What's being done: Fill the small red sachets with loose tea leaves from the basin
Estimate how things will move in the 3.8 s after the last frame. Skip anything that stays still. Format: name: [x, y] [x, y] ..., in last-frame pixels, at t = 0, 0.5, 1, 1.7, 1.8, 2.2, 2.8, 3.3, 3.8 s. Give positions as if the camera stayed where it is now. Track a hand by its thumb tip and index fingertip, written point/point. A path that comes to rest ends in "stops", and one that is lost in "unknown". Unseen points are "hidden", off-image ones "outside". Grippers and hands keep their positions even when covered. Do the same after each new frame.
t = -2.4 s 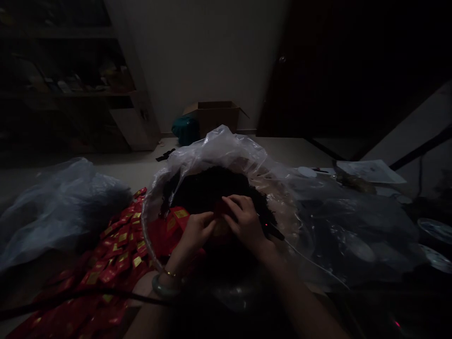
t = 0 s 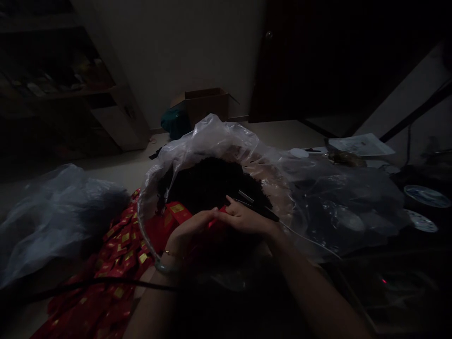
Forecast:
red sachet with gold label: [216, 224] [215, 217] [206, 214] [210, 211] [211, 212] [216, 215] [214, 226] [217, 226] [220, 220]
right hand: [210, 213]/[230, 230] [228, 185]/[222, 186] [219, 205]/[214, 186] [213, 210]/[215, 215] [213, 212]/[214, 217] [215, 218]/[224, 228] [212, 221]/[220, 232] [216, 208]/[222, 228] [216, 216]/[224, 227]

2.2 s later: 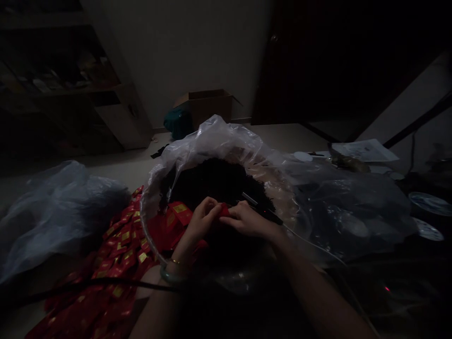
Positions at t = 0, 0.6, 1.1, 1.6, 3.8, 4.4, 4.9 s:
red sachet with gold label: [220, 216] [218, 227] [221, 227] [225, 221] [206, 216] stops
left hand: [223, 207]/[221, 210] [219, 218]/[224, 221] [215, 229]/[221, 221] [226, 218]/[232, 221] [203, 198]/[212, 202] [211, 202]/[216, 204] [211, 201]/[216, 203]
right hand: [219, 219]/[228, 229] [216, 222]/[224, 234] [221, 209]/[226, 229] [221, 217]/[228, 229] [228, 233]/[221, 200] [232, 227]/[222, 209] [233, 213]/[229, 203]

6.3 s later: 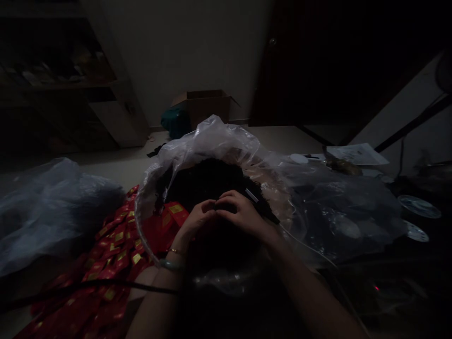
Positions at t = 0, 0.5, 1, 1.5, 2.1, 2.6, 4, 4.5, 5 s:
red sachet with gold label: [213, 217] [210, 212] [210, 214] [216, 207] [218, 205] [212, 217] [199, 210] stops
left hand: [219, 212]/[220, 206] [219, 224]/[221, 207] [219, 228]/[218, 200] [222, 224]/[224, 212] [225, 220]/[222, 219] [217, 207]/[223, 214] [197, 195]/[205, 203] [200, 197]/[205, 201] [205, 200]/[209, 202]
right hand: [217, 211]/[216, 206] [214, 215]/[211, 210] [214, 211]/[207, 208] [223, 198]/[224, 179] [224, 206]/[225, 202] [220, 214]/[217, 216] [219, 233]/[216, 199] [208, 212]/[212, 190] [217, 216]/[213, 204]

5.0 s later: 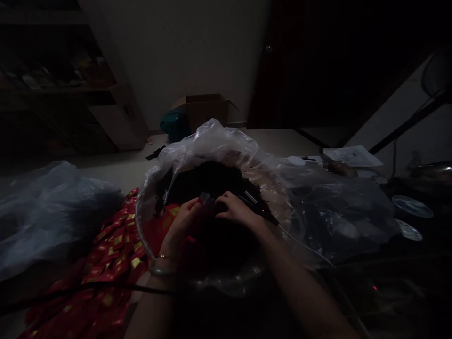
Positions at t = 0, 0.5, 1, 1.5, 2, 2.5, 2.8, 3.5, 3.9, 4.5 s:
red sachet with gold label: [202, 213] [204, 213] [208, 213] [205, 213] [214, 210] [207, 208] [214, 212] [212, 220] stops
left hand: [206, 202]/[209, 203] [210, 205]/[212, 205] [217, 207]/[215, 207] [204, 198]/[207, 203] [226, 224]/[223, 217] [221, 215]/[216, 208] [219, 217]/[218, 199] [211, 217]/[205, 221] [213, 218]/[210, 222] [212, 216]/[209, 218]
right hand: [218, 217]/[213, 206] [230, 207]/[223, 201] [221, 204]/[218, 181] [214, 209]/[213, 201] [222, 203]/[224, 202] [220, 209]/[218, 198] [219, 211]/[216, 210] [218, 222]/[219, 217] [214, 227]/[214, 220] [217, 219]/[217, 215]

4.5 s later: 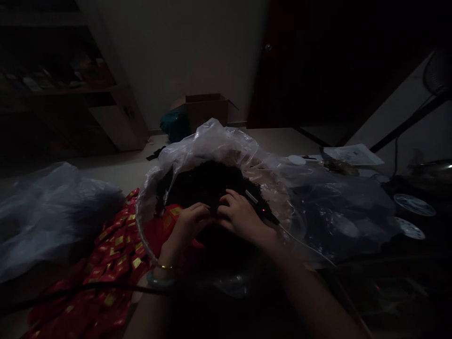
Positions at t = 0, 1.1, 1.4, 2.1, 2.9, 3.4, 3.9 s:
red sachet with gold label: [213, 221] [217, 226] [215, 226] [212, 220] [223, 227] stops
black corded handheld heat sealer: [260, 207] [260, 207] [260, 207] [256, 201] [235, 211] [237, 206] [237, 208]
left hand: [212, 216]/[209, 219] [215, 210]/[215, 208] [215, 210]/[214, 208] [225, 212]/[222, 209] [239, 229]/[234, 223] [237, 232]/[231, 228] [237, 230]/[230, 225]
right hand: [217, 219]/[217, 215] [215, 204]/[215, 205] [214, 207]/[218, 211] [248, 204]/[248, 192] [229, 219]/[222, 209] [231, 212]/[226, 205] [231, 214]/[226, 209]

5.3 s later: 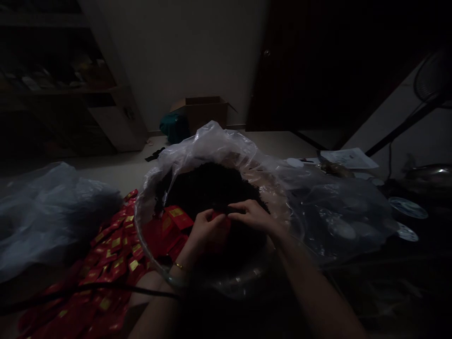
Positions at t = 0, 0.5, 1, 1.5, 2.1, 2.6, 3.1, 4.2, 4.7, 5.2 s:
red sachet with gold label: [220, 231] [218, 229] [223, 234] [147, 181] hidden hidden hidden hidden hidden hidden
red sachet with gold label: [179, 217] [179, 217] [179, 217] [178, 215] [193, 217] [198, 202] [211, 203] [220, 215] [207, 208] [207, 208]
black corded handheld heat sealer: [234, 209] [253, 210] [255, 213] [258, 216] stops
left hand: [230, 216]/[226, 216] [221, 209]/[222, 210] [215, 206]/[219, 214] [186, 226]/[184, 224] [196, 210]/[198, 211] [204, 211]/[207, 205] [220, 220]/[227, 219] [216, 217]/[220, 208] [209, 213]/[207, 201] [208, 213]/[205, 201]
right hand: [229, 216]/[222, 211] [241, 211]/[239, 203] [224, 208]/[227, 212] [215, 209]/[208, 189] [207, 224]/[194, 217] [213, 222]/[199, 212] [218, 210]/[206, 208] [222, 203]/[209, 215] [239, 190]/[236, 211] [233, 203]/[243, 186]

